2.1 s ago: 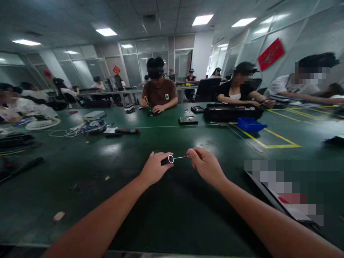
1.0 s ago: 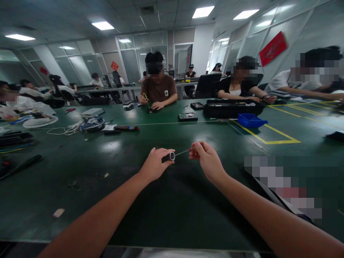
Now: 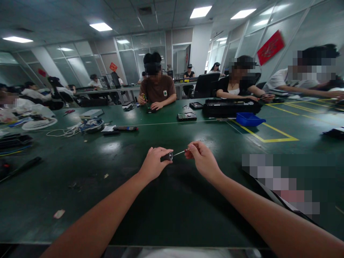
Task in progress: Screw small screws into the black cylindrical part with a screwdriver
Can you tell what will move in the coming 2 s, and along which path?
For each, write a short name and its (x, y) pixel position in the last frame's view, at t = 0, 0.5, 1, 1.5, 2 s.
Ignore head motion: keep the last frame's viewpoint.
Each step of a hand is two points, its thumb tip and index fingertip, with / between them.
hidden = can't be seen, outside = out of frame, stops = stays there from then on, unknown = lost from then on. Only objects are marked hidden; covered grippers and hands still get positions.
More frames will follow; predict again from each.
small round ring insert: (171, 156) (177, 164) (177, 164) (177, 164) hidden
left hand: (170, 160)/(174, 151) (171, 161)/(173, 151) (171, 161)/(174, 152) (176, 164)/(178, 161) (178, 163)/(180, 163)
right hand: (189, 144)/(188, 148) (189, 144)/(188, 148) (198, 139)/(195, 141) stops

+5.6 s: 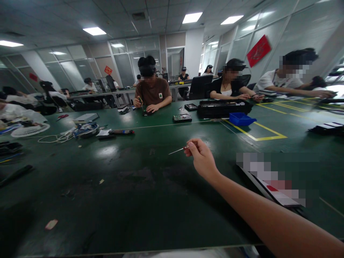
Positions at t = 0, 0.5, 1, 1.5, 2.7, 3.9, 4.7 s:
small red-handled screwdriver: (182, 149) (182, 149) (181, 150) (182, 146) (175, 153) (177, 156) (178, 156)
black cylindrical part with silver rim: hidden hidden hidden (129, 147) (160, 157) stops
right hand: (189, 142)/(186, 145) (189, 143)/(186, 145) (187, 143)/(185, 146) (186, 144)/(184, 143) (180, 152)/(177, 149) stops

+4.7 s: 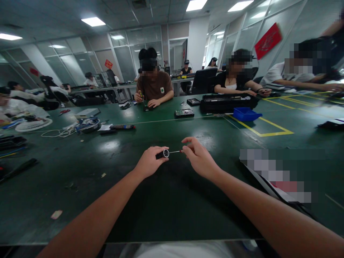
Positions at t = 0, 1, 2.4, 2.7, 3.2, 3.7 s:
left hand: (166, 159)/(169, 149) (166, 158)/(169, 148) (167, 159)/(169, 149) (167, 158)/(168, 148) (165, 152)/(163, 145) (167, 158)/(170, 156)

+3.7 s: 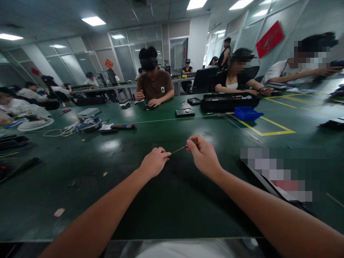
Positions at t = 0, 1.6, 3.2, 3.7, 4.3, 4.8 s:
black cylindrical part with silver rim: hidden hidden hidden hidden (56, 159) (137, 140)

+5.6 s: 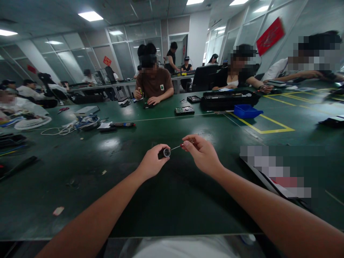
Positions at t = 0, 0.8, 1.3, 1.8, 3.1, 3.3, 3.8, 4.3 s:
small red-handled screwdriver: (180, 146) (181, 148) (181, 149) (187, 144) (180, 148) (180, 148) (180, 149) (185, 144)
right hand: (184, 142)/(182, 141) (184, 141)/(181, 148) (186, 142)/(182, 142) (192, 133)/(190, 139) (185, 143)/(180, 143) (185, 141)/(180, 145) (184, 143)/(182, 141) (190, 135)/(188, 140)

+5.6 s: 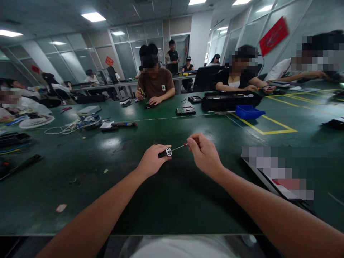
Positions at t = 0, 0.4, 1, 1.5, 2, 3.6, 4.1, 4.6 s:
black cylindrical part with silver rim: (166, 153) (166, 153) (164, 149) hidden hidden hidden hidden (37, 160)
small round ring insert: (169, 151) (173, 153) (176, 157) (176, 157) hidden hidden hidden hidden
left hand: (169, 157)/(172, 147) (169, 157)/(172, 147) (170, 151)/(168, 146) (177, 159)/(177, 152) (175, 155)/(174, 154) unknown

